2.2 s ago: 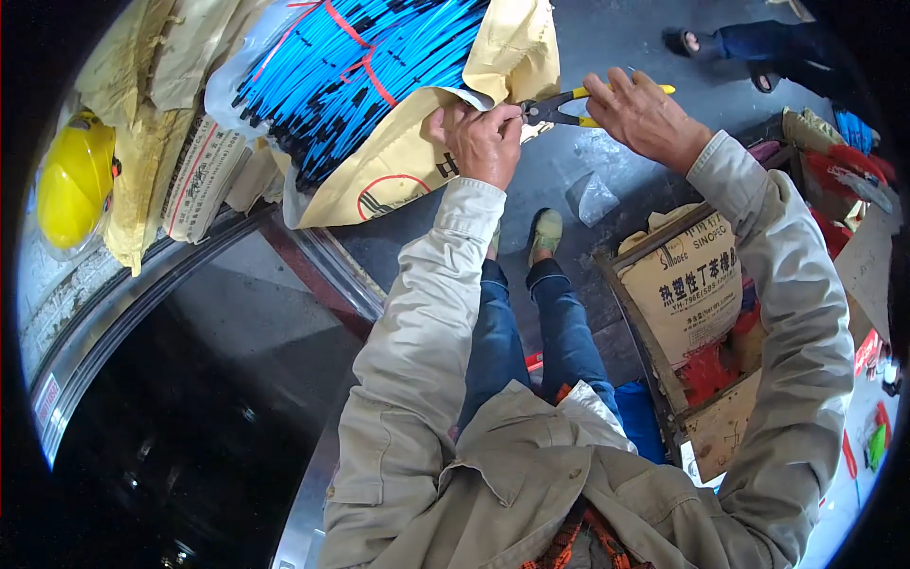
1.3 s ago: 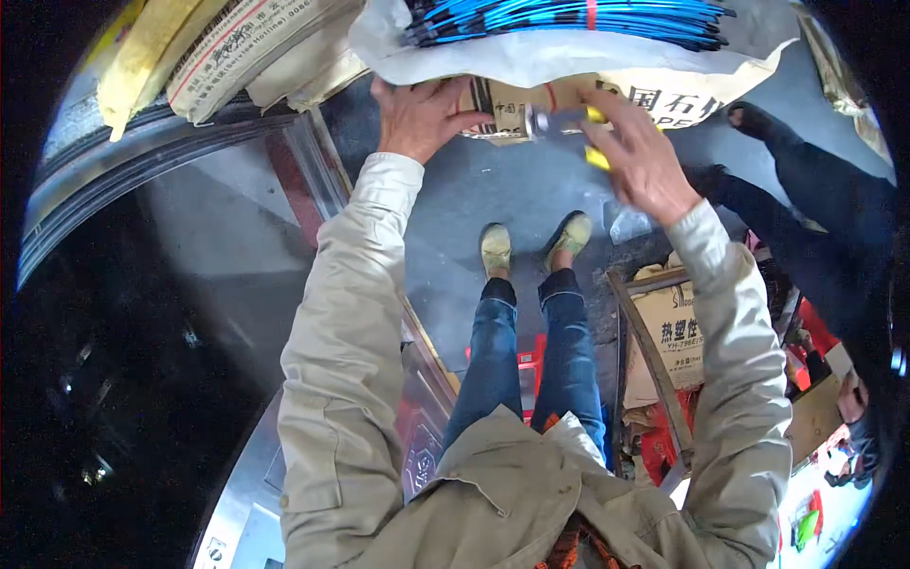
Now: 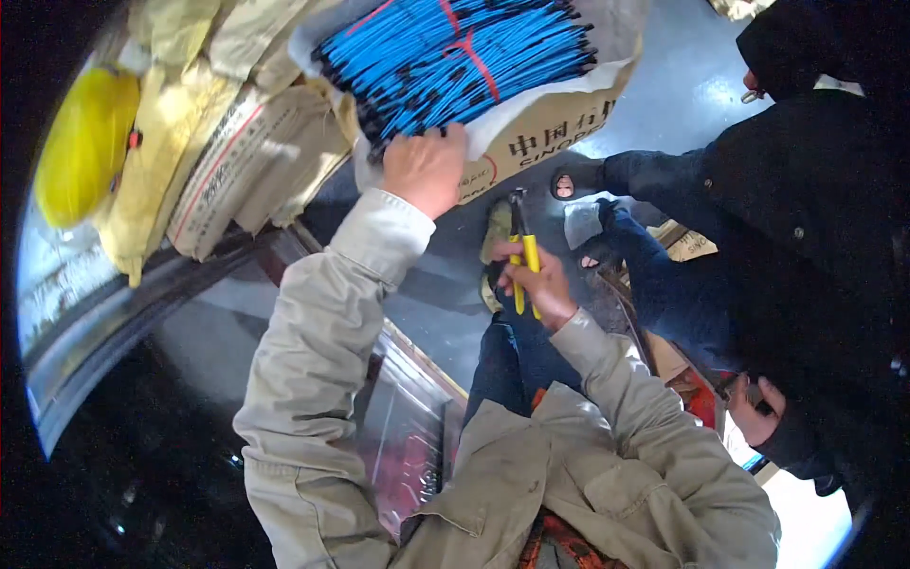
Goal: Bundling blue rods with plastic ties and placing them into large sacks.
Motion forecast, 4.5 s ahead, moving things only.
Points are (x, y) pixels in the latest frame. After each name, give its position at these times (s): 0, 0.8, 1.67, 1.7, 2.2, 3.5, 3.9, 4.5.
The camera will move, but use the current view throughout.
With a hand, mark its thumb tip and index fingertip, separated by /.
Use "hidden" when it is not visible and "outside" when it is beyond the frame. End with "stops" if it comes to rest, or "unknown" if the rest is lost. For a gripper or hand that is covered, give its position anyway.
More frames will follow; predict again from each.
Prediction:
yellow-handled cutting pliers: (523, 248) (487, 213) (510, 205) (513, 208) (555, 225) (519, 182) (519, 178) (520, 175)
brown paper sack of blue rods: (483, 100) (463, 97) (471, 90) (473, 91) (466, 98) (491, 109) stops
left hand: (458, 171)/(446, 153) (445, 187)/(446, 187) (439, 218)/(456, 204) (443, 217)/(458, 203) (450, 220)/(456, 207) (482, 200)/(479, 201) stops
right hand: (510, 274)/(501, 258) (457, 206)/(464, 207) (473, 207)/(472, 213) (476, 207)/(474, 212) (532, 250)/(528, 241) (553, 176)/(523, 162) (554, 169)/(523, 157) (552, 165)/(531, 156)

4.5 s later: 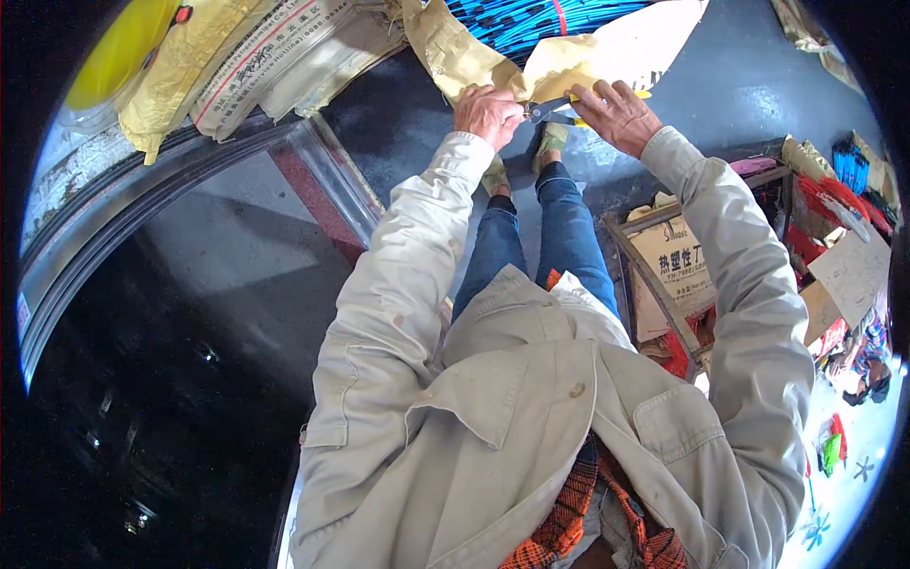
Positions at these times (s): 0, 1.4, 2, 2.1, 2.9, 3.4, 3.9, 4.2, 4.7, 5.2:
yellow-handled cutting pliers: (563, 110) (716, 392) (716, 398) (716, 398) (716, 398) (716, 398) hidden hidden hidden hidden
brown paper sack of blue rods: (547, 50) (544, 42) (566, 57) (575, 51) (569, 17) (568, 26) (585, 32) (585, 29) (604, 26) (566, 19)
white plastic tie strip: hidden (719, 411) (726, 403) (725, 398) (714, 332) (690, 256) (664, 77) (669, 92) (656, 81) (658, 85)
left hand: (517, 117)/(515, 117) (411, 38)/(424, 3) (496, 133)/(497, 109) (463, 155)/(459, 132) (586, 66)/(585, 23) (594, 59)/(582, 44) (598, 71)/(590, 54) (596, 71)/(587, 55) (614, 83)/(603, 64) (587, 47)/(581, 45)
right hand: (591, 109)/(574, 96) (706, 381)/(704, 386) (709, 356)/(708, 361) (704, 370)/(701, 371) (794, 516)/(784, 518) (662, 139)/(665, 139) (609, 87)/(612, 85) (610, 91)/(615, 85) stops

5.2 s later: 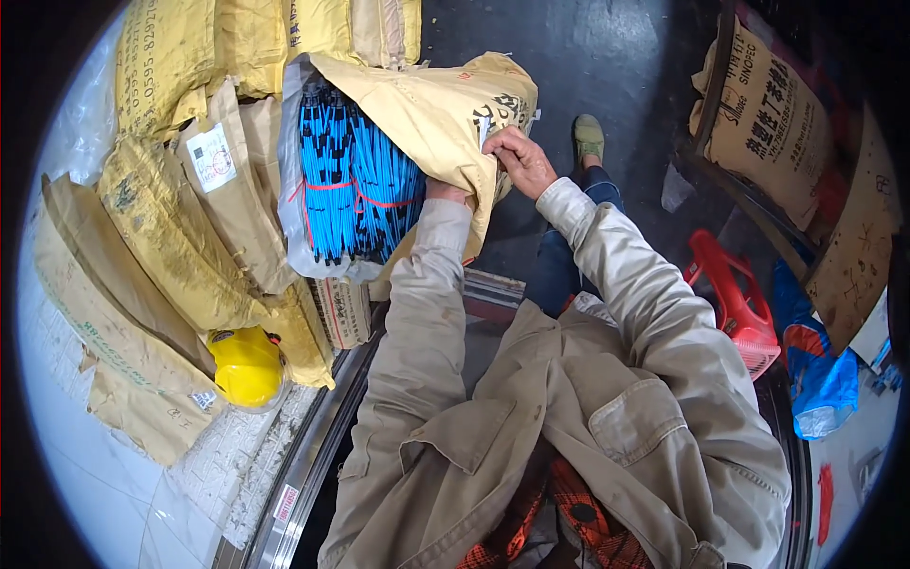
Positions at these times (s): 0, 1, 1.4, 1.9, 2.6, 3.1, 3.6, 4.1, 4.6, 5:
brown paper sack of blue rods: (408, 149) (408, 150) (406, 155) (366, 171) (403, 169) (431, 167) (423, 174) (430, 185) (448, 172) (468, 178)
white plastic tie strip: (483, 132) (484, 136) (492, 151) (384, 186) (314, 191) hidden hidden hidden hidden hidden
left hand: (441, 146)/(443, 136) (437, 145)/(434, 137) (428, 145)/(426, 137) (405, 172)/(395, 163) (367, 155)/(341, 146) (442, 198)/(405, 187) (391, 185)/(376, 169) (426, 208)/(417, 195) (416, 181)/(402, 160) (388, 154)/(380, 142)
right hand: (498, 150)/(485, 153) (496, 154)/(485, 155) (505, 159)/(496, 153) (411, 174)/(403, 159) (348, 155)/(336, 150) (413, 162)/(401, 152) (449, 159)/(434, 137) (478, 175)/(461, 147) (444, 161)/(429, 131) (420, 129)/(418, 110)

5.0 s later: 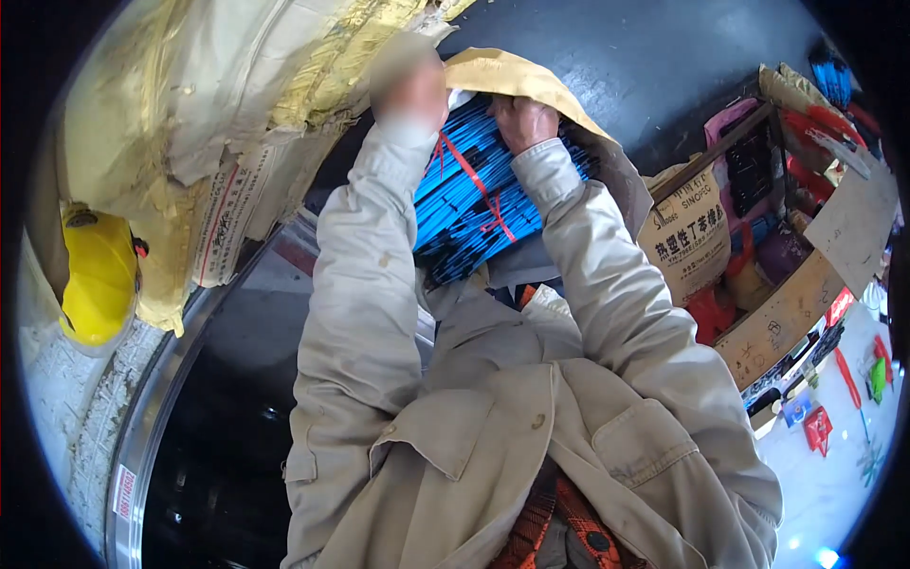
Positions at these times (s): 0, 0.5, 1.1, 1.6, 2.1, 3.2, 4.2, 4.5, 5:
brown paper sack of blue rods: (505, 171) (488, 174) (487, 169) (489, 159) (494, 154) (495, 157) (498, 158) (494, 153) (474, 139)
white plastic tie strip: hidden hidden hidden hidden hidden hidden (531, 174) (516, 174) (498, 155)
left hand: (447, 93)/(445, 76) (455, 76)/(446, 74) (454, 74)/(445, 68) (486, 125)/(476, 118) (470, 94)/(470, 84) (481, 107)/(484, 104) (451, 98)/(457, 96) (441, 93)/(449, 94) (395, 68)/(402, 69)
right hand: (492, 95)/(500, 77) (496, 78)/(510, 76) (481, 83)/(503, 72) (518, 90)/(529, 78) (569, 116)/(543, 92) (557, 115)/(544, 95) (607, 204)/(600, 184) (558, 229)/(571, 199) (545, 220)/(547, 213)

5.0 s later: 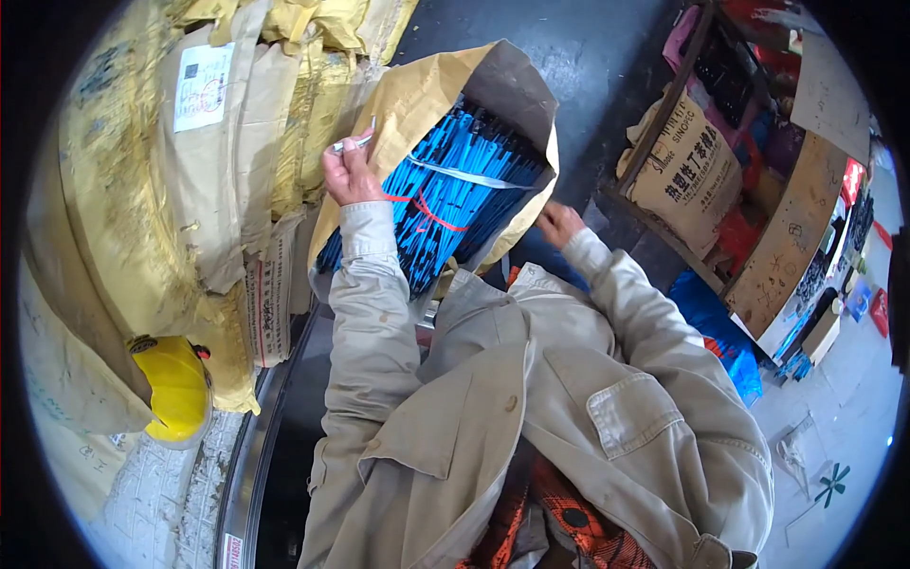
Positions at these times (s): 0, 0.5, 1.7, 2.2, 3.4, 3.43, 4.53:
brown paper sack of blue rods: (441, 171) (412, 161) (349, 87) (347, 99) (312, 99) (311, 101) (346, 88)
white plastic tie strip: (466, 176) (357, 135) (320, 126) (316, 99) (269, 124) stops
left hand: (347, 143)/(354, 142) (360, 153)/(364, 151) (292, 108)/(291, 103) (301, 114)/(304, 105) (277, 103)/(279, 101) stops
right hand: (536, 213)/(537, 206) (401, 159)/(413, 167) (268, 91)/(282, 109) (252, 90)/(272, 92) (266, 52)/(260, 52) (267, 54)/(260, 53) (293, 75)/(308, 72)

